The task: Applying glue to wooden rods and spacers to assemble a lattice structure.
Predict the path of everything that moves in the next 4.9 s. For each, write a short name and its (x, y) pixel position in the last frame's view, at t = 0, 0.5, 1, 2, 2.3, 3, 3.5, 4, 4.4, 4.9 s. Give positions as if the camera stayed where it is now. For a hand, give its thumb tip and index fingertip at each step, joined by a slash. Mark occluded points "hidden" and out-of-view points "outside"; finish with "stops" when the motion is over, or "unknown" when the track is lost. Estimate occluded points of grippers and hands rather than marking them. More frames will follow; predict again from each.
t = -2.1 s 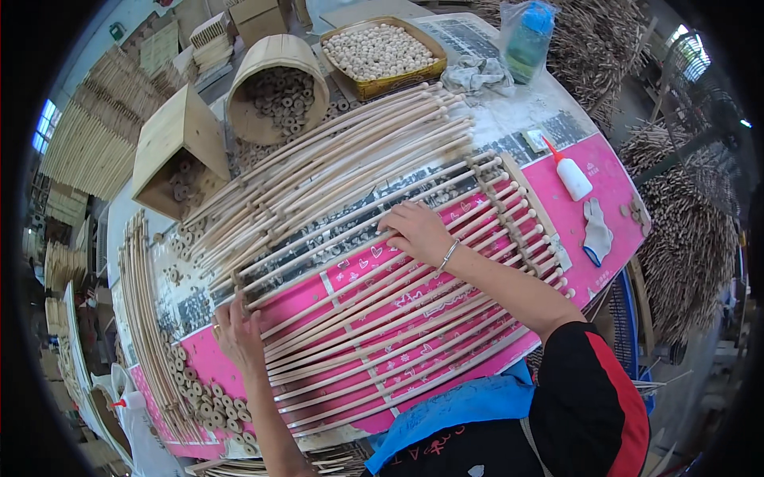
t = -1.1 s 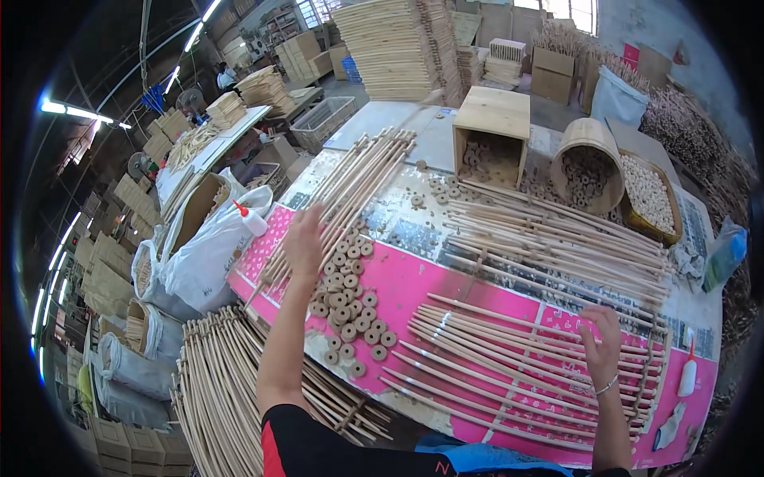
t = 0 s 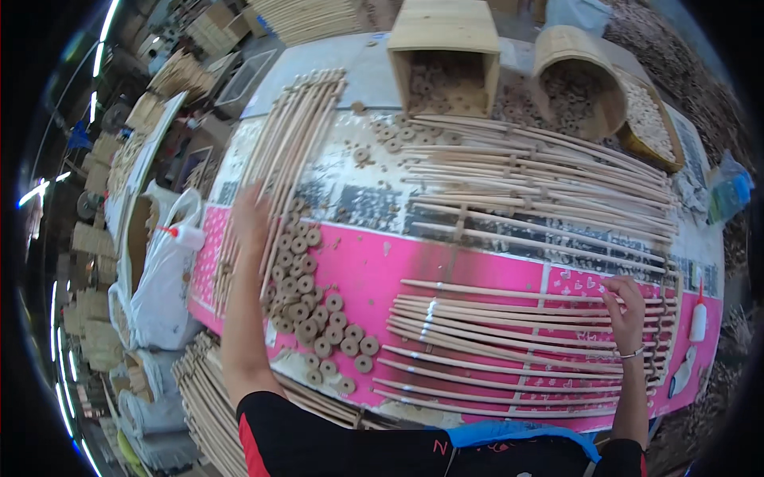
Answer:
long wooden rod: (537, 297) (536, 288) (534, 282) (539, 270) (539, 267) (546, 263) stops
brown ring spacer: hidden (312, 236) (386, 256) (438, 259) (443, 257) (454, 252) stops
brown ring spacer: hidden hidden hidden hidden hidden hidden hidden hidden (305, 282) (356, 275)
left hand: (267, 201)/(261, 183) (311, 243)/(312, 225) (379, 261)/(379, 244) (425, 256)/(429, 254) (431, 253)/(434, 252) (435, 260)/(431, 230) (434, 257)/(440, 234) (388, 255)/(390, 232) (311, 291)/(306, 274) (359, 284)/(355, 268)
right hand: (607, 297)/(607, 286) (592, 305)/(592, 294) (587, 295)/(590, 288) (594, 284)/(595, 279) (591, 281)/(594, 276) (590, 273)/(592, 271) (581, 278)/(587, 272) (584, 296)/(591, 287) (598, 301)/(599, 295) (599, 300)/(599, 294)

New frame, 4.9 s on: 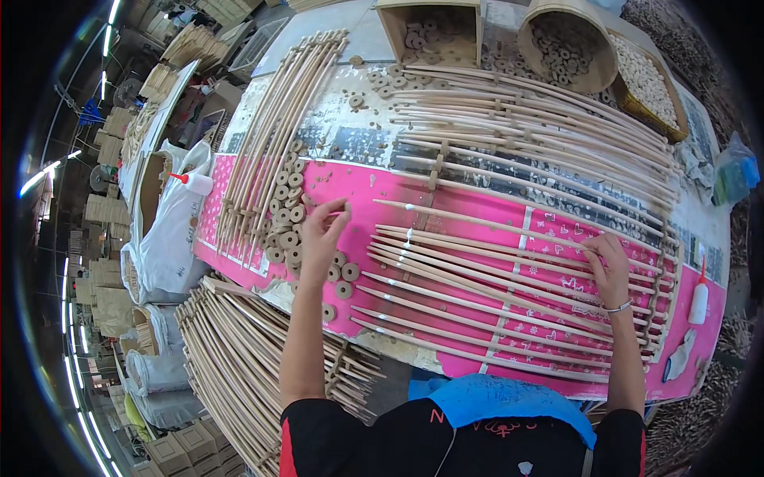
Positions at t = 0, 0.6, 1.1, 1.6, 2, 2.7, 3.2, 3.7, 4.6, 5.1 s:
long wooden rod: (528, 233) (522, 230) (531, 229) (530, 224) (526, 227) (533, 226) (536, 225) (337, 175) (284, 111) (296, 113)
brown ring spacer: (345, 207) (395, 201) (409, 199) (420, 193) (417, 197) (414, 196) (424, 195) hidden hidden hidden
left hand: (346, 215)/(344, 201) (387, 198)/(371, 177) (408, 197)/(373, 169) (409, 207)/(409, 180) (409, 209)/(415, 189) (402, 209)/(410, 188) (413, 207)/(425, 183) (343, 184)/(360, 150) (262, 130)/(264, 125) (293, 138)/(290, 122)
right hand: (589, 251)/(589, 245) (587, 253)/(588, 246) (584, 247)/(590, 242) (585, 244)/(589, 241) (577, 246)/(584, 241) (572, 239)/(577, 237) (575, 241)/(579, 234) (573, 215)/(580, 190) (567, 235)/(564, 222) (585, 252)/(583, 239)

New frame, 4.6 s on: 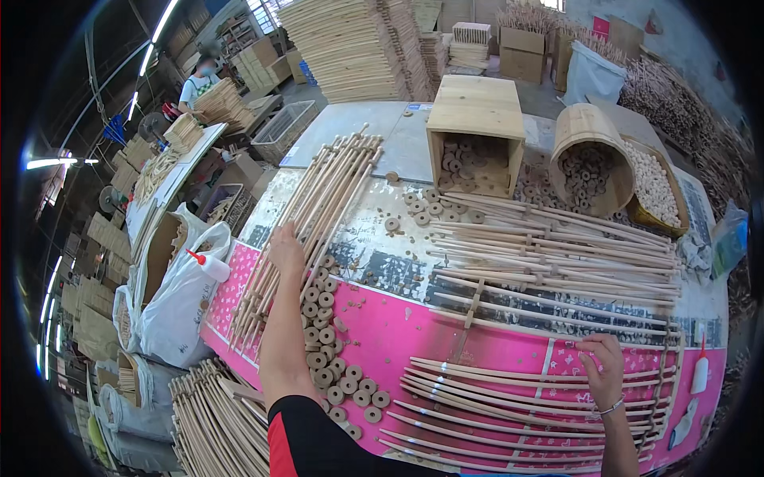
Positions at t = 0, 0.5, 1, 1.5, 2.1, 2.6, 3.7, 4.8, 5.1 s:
long wooden rod: (313, 215) (330, 225) hidden hidden hidden hidden hidden hidden hidden
long wooden rod: (547, 378) (547, 378) (542, 369) (544, 361) (545, 361) (547, 354) (549, 353) (550, 347) (550, 347)
brown ring spacer: hidden hidden (338, 354) (384, 349) (415, 342) (446, 337) (461, 335) stops
left hand: (289, 231)/(291, 225) (324, 252)/(323, 234) (355, 370)/(347, 356) (379, 354)/(378, 340) (405, 339)/(410, 332) (434, 333)/(439, 332) (443, 341)/(452, 324) (413, 331)/(415, 313) (356, 354)/(350, 339)
right hand: (583, 358)/(582, 348) (597, 367)/(596, 357) (592, 375)/(593, 368) (595, 370)/(596, 365) (599, 369)/(598, 365) (598, 365)/(601, 358) (588, 363)/(596, 356) (592, 374)/(598, 362) (587, 384)/(591, 375)

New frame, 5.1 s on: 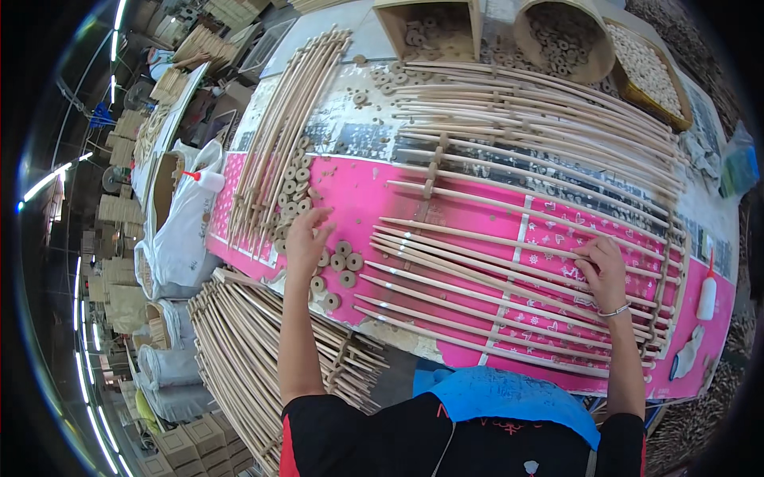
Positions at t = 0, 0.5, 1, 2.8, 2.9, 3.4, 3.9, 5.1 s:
long wooden rod: (535, 213) (535, 213) (535, 213) (535, 213) (535, 213) (535, 213) (536, 215) (263, 103)
long wooden rod: (528, 246) (527, 237) (525, 236) (528, 236) (529, 236) (523, 233) (530, 233) (276, 103)
brown ring spacer: hidden (340, 222) (371, 208) (420, 210) (418, 208) (414, 206) (418, 209) hidden
left hand: (332, 223)/(327, 209) (353, 231)/(342, 212) (366, 208)/(362, 190) (414, 220)/(418, 198) (413, 221)/(418, 199) (407, 220)/(413, 194) (518, 236)/(531, 224) (256, 136)/(253, 134)
right hand: (578, 263)/(581, 253) (583, 257)/(586, 250) (586, 262)/(589, 253) (578, 253)/(583, 249) (576, 253)/(584, 249) (571, 249)/(577, 245) (607, 272)/(609, 260) (579, 264)/(579, 257)

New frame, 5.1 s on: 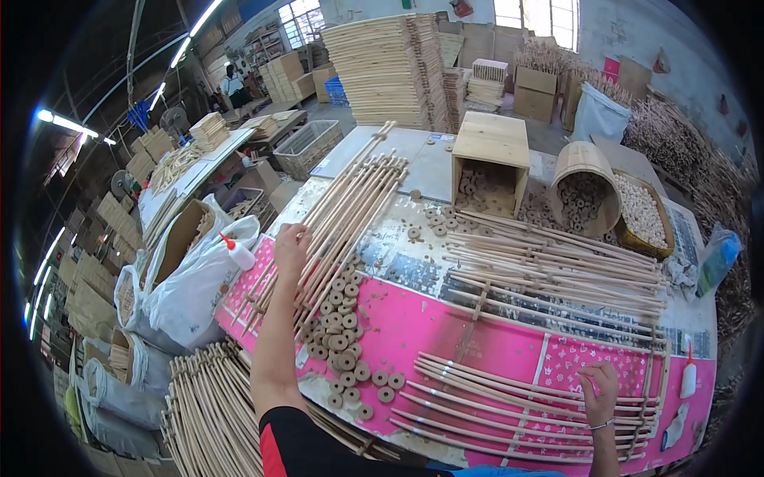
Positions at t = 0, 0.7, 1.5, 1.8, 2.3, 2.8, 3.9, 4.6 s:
long wooden rod: (540, 389) (540, 389) (540, 389) (532, 385) (538, 368) (545, 362) (552, 351) (546, 346)
brown ring spacer: hidden hidden (356, 308) (400, 330) (420, 328) (452, 330) (462, 324) (469, 325)
left hand: (310, 235)/(307, 231) (318, 236)/(312, 228) (360, 315)/(360, 307) (391, 329)/(391, 324) (407, 325)/(409, 324) (440, 328)/(443, 323) (441, 326)/(436, 322) (451, 335)/(453, 318)
right hand: (583, 380)/(583, 375) (574, 371)/(573, 365) (582, 400)/(585, 389) (576, 395)/(578, 388) (581, 382)/(583, 377) (586, 377)/(589, 370) (576, 358)/(578, 356) (583, 357)/(587, 350)

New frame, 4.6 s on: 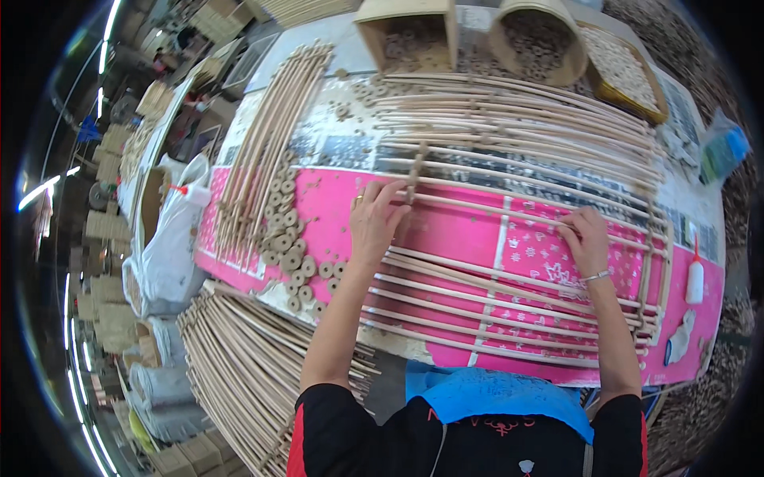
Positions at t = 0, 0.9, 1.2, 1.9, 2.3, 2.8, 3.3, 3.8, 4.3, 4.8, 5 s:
long wooden rod: (501, 273) (501, 265) (500, 259) (500, 247) (506, 243) (512, 236) stops
long wooden rod: hidden hidden hidden (503, 286) (503, 286) (503, 286) (503, 286) (497, 284) (498, 275) (498, 271) (498, 262)
brown ring spacer: hidden (306, 252) (333, 227) (372, 224) (385, 222) (398, 218) (401, 213) stops
brown ring spacer: hidden hidden hidden hidden hidden hidden hidden (340, 268) (338, 242) (346, 231) (359, 231)
left hand: (397, 211)/(393, 190) (315, 264)/(308, 245) (325, 231)/(334, 220) (368, 225)/(338, 203) (385, 222)/(344, 196) (396, 217)/(370, 186) (398, 227)/(396, 205) (344, 280)/(341, 259) (339, 249)/(339, 237) (335, 231)/(345, 224) (348, 230)/(345, 214)
right hand: (562, 229)/(566, 220) (557, 287)/(560, 279) (559, 279)/(560, 271) (559, 262)/(562, 254) (556, 256)/(559, 250) (557, 247)/(560, 244) (553, 247)/(558, 241) (546, 296)/(550, 286) (541, 294)/(544, 286) (548, 290)/(548, 280) (548, 281)/(550, 270)

